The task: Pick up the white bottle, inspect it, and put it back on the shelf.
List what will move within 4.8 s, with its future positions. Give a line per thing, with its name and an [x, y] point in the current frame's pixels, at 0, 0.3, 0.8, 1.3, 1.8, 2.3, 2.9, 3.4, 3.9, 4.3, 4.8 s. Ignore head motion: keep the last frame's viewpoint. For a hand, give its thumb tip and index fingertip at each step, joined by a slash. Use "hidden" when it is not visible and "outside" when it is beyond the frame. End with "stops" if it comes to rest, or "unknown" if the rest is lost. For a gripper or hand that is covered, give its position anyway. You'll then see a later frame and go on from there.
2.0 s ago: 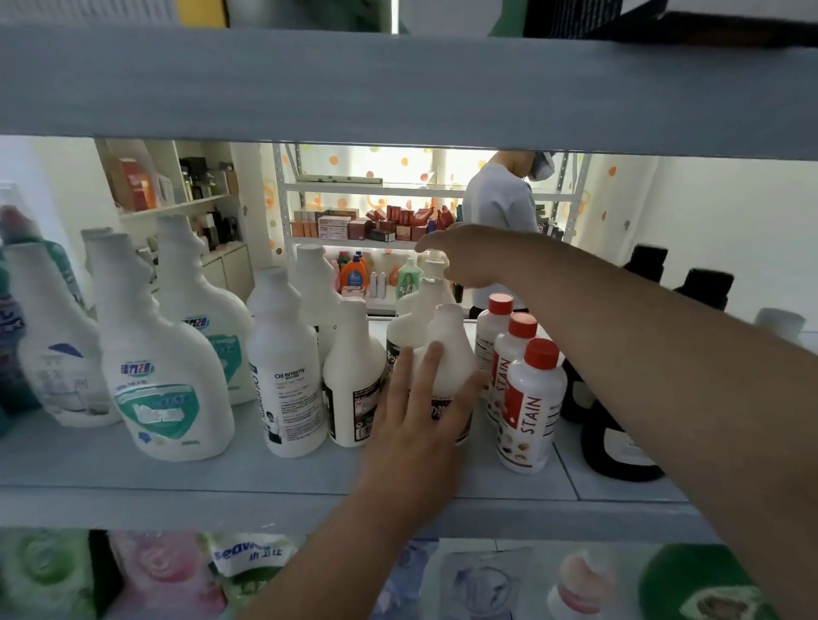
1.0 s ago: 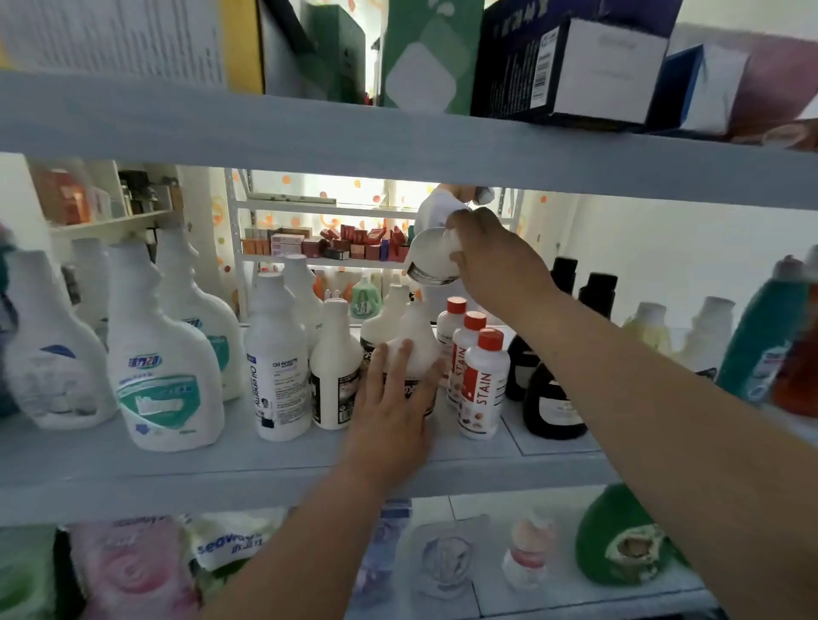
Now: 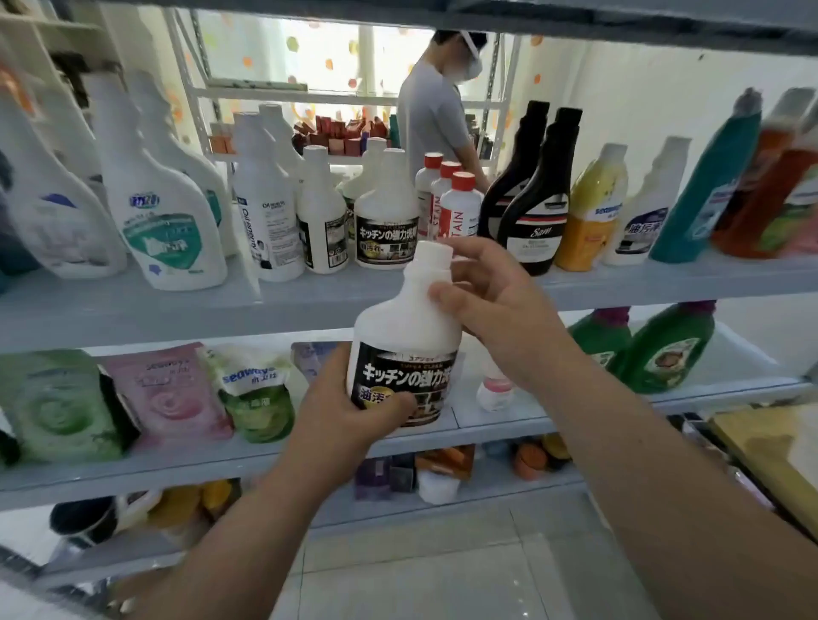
white kitchen cleaner bottle with black label: [406, 348] [480, 429] [599, 516] [682, 557] [634, 590] [507, 616] outside [343, 615] outside [325, 594] [361, 354]
left hand: [409, 400]/[391, 348] [491, 449]/[485, 433] [592, 568]/[560, 491] outside/[619, 513] outside/[585, 554] [483, 604]/[528, 592] outside outside/[340, 550] outside/[326, 567] outside/[317, 530] [324, 396]/[344, 329]
right hand: [430, 283]/[436, 246] [491, 376]/[452, 397] [629, 492]/[555, 457] [705, 545]/[676, 517] [623, 519]/[596, 505] [506, 513]/[467, 568] [371, 559]/[346, 554] [368, 548]/[345, 510] [339, 521]/[372, 543] [339, 468]/[357, 478] [313, 417]/[389, 298]

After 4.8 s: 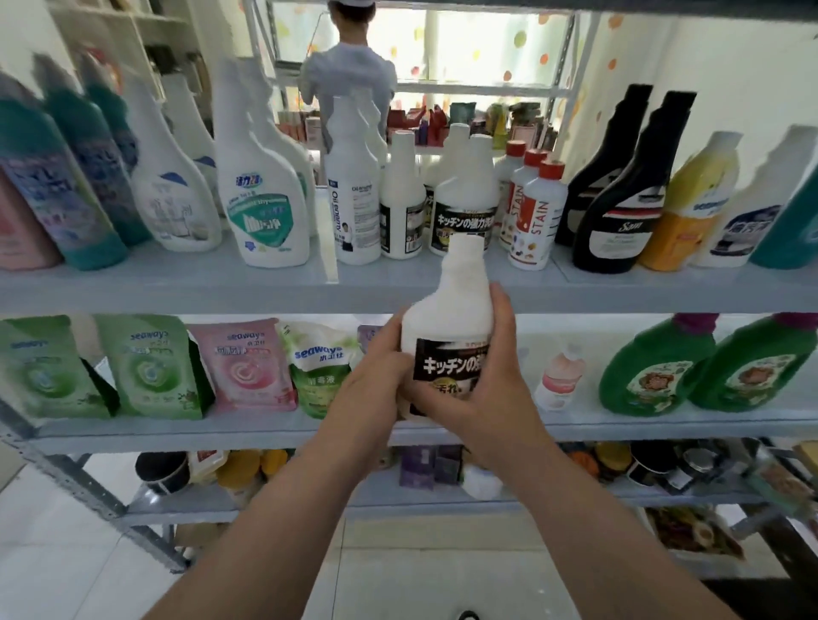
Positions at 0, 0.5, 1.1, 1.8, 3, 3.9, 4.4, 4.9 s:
white kitchen cleaner bottle with black label: [450, 335] [478, 231] [465, 216] [460, 212] stops
white STAIN bottle with red cap: [538, 217] [538, 217] [538, 217] [538, 217] [531, 216] [550, 375] [518, 442] [575, 449]
left hand: [410, 373]/[430, 310] [405, 325]/[406, 278] [408, 350]/[404, 289] [414, 342]/[406, 278] [547, 254]/[511, 229] [553, 428]/[532, 392] [491, 443]/[508, 423] [569, 446]/[580, 450]
right hand: [405, 391]/[482, 281] [440, 262]/[510, 188] [430, 246]/[504, 177] [455, 274]/[482, 245] [585, 328]/[584, 278] [557, 393]/[553, 352] [541, 419]/[529, 390] [568, 390]/[559, 364]

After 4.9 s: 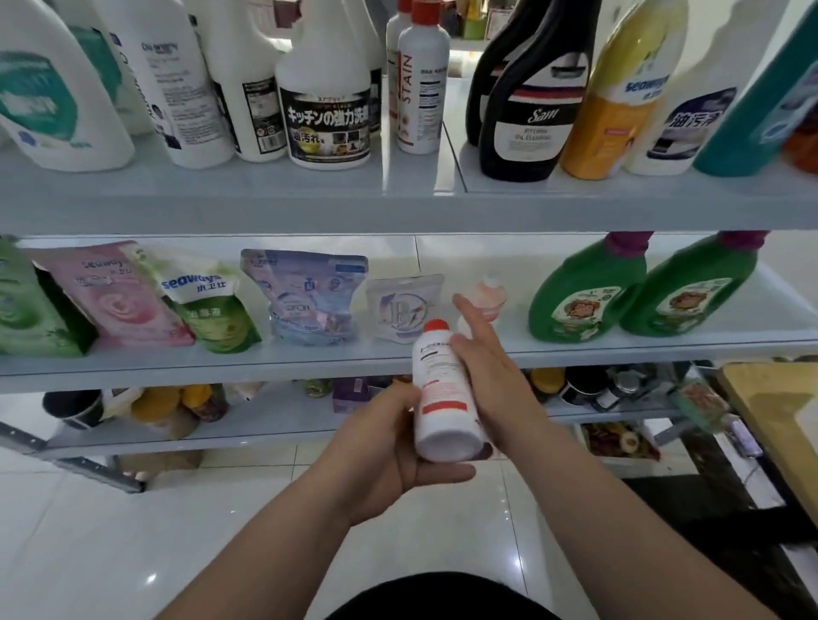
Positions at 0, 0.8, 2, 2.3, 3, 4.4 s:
white STAIN bottle with red cap: [444, 394] [464, 384] [333, 390] [403, 266] [525, 131] [408, 88]
white STAIN bottle with red cap: [422, 79] [422, 79] [422, 79] [422, 79] [424, 73] [322, 229]
left hand: [433, 391]/[457, 393] [499, 424]/[463, 378] [318, 374]/[330, 340] [379, 288]/[376, 221] [463, 111]/[401, 18] [316, 264]/[298, 200]
right hand: [449, 327]/[444, 296] [462, 347]/[442, 322] [367, 334]/[365, 315] [393, 284]/[427, 215] [508, 166]/[554, 98] [391, 155]/[413, 105]

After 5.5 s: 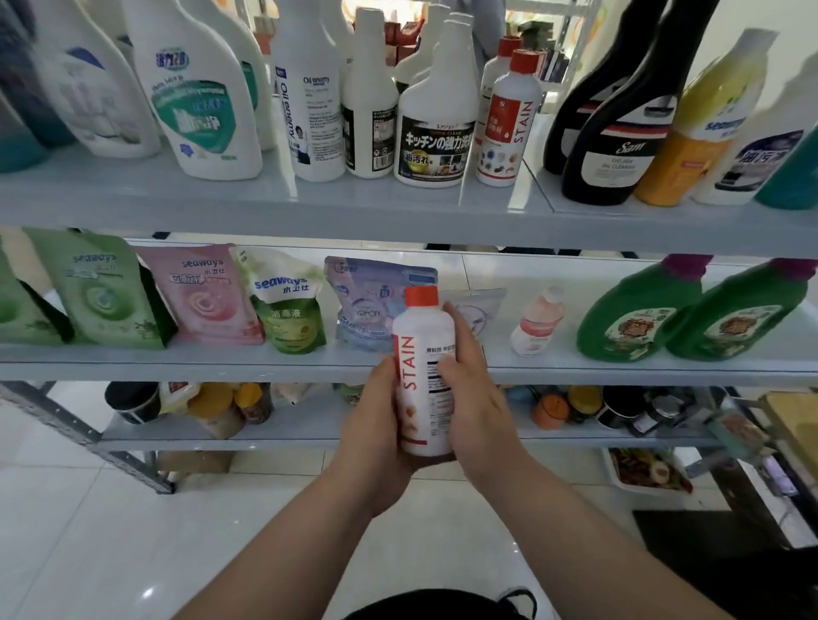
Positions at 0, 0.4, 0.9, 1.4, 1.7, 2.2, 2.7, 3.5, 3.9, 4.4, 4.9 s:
white STAIN bottle with red cap: [424, 373] [461, 351] [484, 346] [465, 332] [429, 362] [387, 475] [419, 377] [542, 126] [533, 128] [523, 139] [513, 127]
white STAIN bottle with red cap: [495, 77] [495, 77] [495, 77] [495, 77] [495, 77] [495, 77] [495, 77] [495, 77] [504, 75] outside [428, 59]
left hand: [399, 356]/[443, 354] [461, 346]/[455, 318] [471, 351]/[462, 309] [477, 374]/[440, 331] [447, 410]/[419, 360] [395, 519]/[411, 473] [392, 374]/[409, 339] outside [526, 58]/[521, 53] outside [424, 5]/outside
right hand: [432, 360]/[433, 307] [484, 299]/[463, 289] [484, 310]/[460, 318] [460, 323]/[456, 293] [448, 326]/[441, 327] [404, 399]/[419, 413] [432, 354]/[438, 320] [519, 147]/[571, 81] [513, 151]/[556, 91] [504, 157]/[535, 113] [486, 145]/[532, 110]

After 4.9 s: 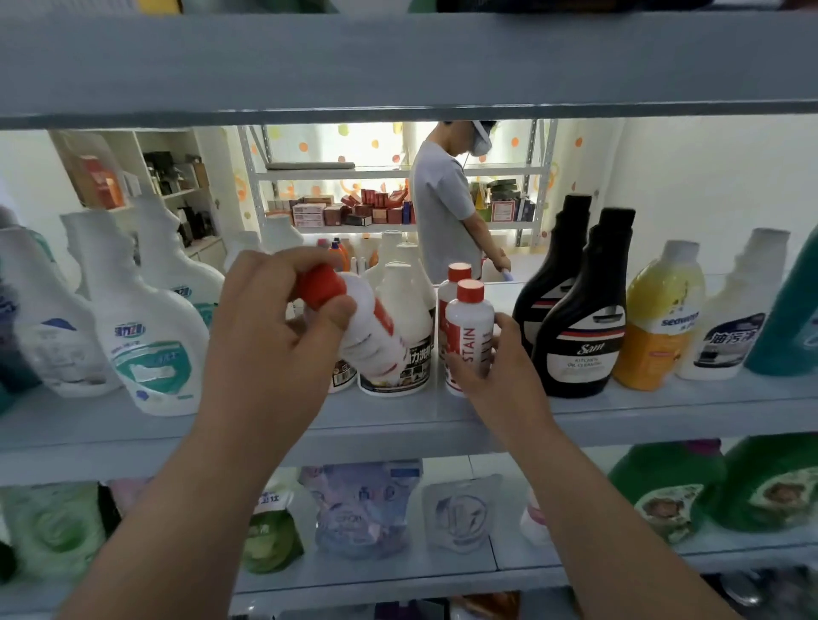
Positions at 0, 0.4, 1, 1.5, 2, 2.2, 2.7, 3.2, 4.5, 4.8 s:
white STAIN bottle with red cap: [469, 335] [462, 316] [458, 310] stops
white STAIN bottle with red cap: [359, 326] [352, 374] [369, 373] [391, 426] outside outside outside outside outside outside
left hand: [343, 298]/[339, 259] [340, 330]/[345, 297] [355, 332]/[354, 301] [394, 467]/[371, 425] outside outside outside outside outside outside
right hand: [444, 356]/[486, 314] [437, 332]/[476, 307] [452, 403]/[463, 404] [428, 490]/[428, 433] outside/[474, 610] outside/[494, 609] outside/[660, 590] outside outside outside

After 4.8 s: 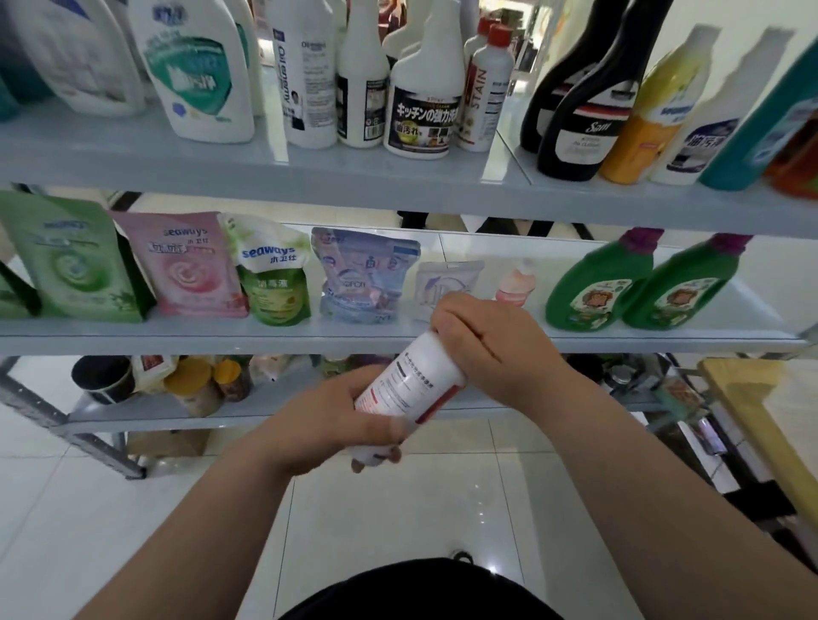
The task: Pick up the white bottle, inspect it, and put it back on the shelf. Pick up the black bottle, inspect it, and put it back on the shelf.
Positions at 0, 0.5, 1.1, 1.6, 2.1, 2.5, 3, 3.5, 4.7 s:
white STAIN bottle with red cap: [409, 390] [440, 283] [534, 115] [499, 114] stops
black Sam kitchen cleaner bottle: [594, 105] [594, 105] [594, 105] [594, 105] [594, 105] [594, 105] [595, 99] [582, 111] [565, 381]
left hand: [412, 432]/[419, 390] [426, 301]/[425, 257] [471, 160]/[462, 139] [420, 235]/[405, 184] [412, 237]/[407, 182] [420, 230]/[405, 178] [592, 169]/[575, 92] [596, 157]/[571, 129] [529, 396]/[520, 360]
right hand: [440, 313]/[440, 338] [471, 244]/[459, 229] [509, 141]/[558, 90] [473, 140]/[520, 101] [485, 169]/[505, 159] [556, 229]/[564, 189] [600, 246]/[614, 199] [601, 244]/[613, 199] [577, 393]/[585, 353]

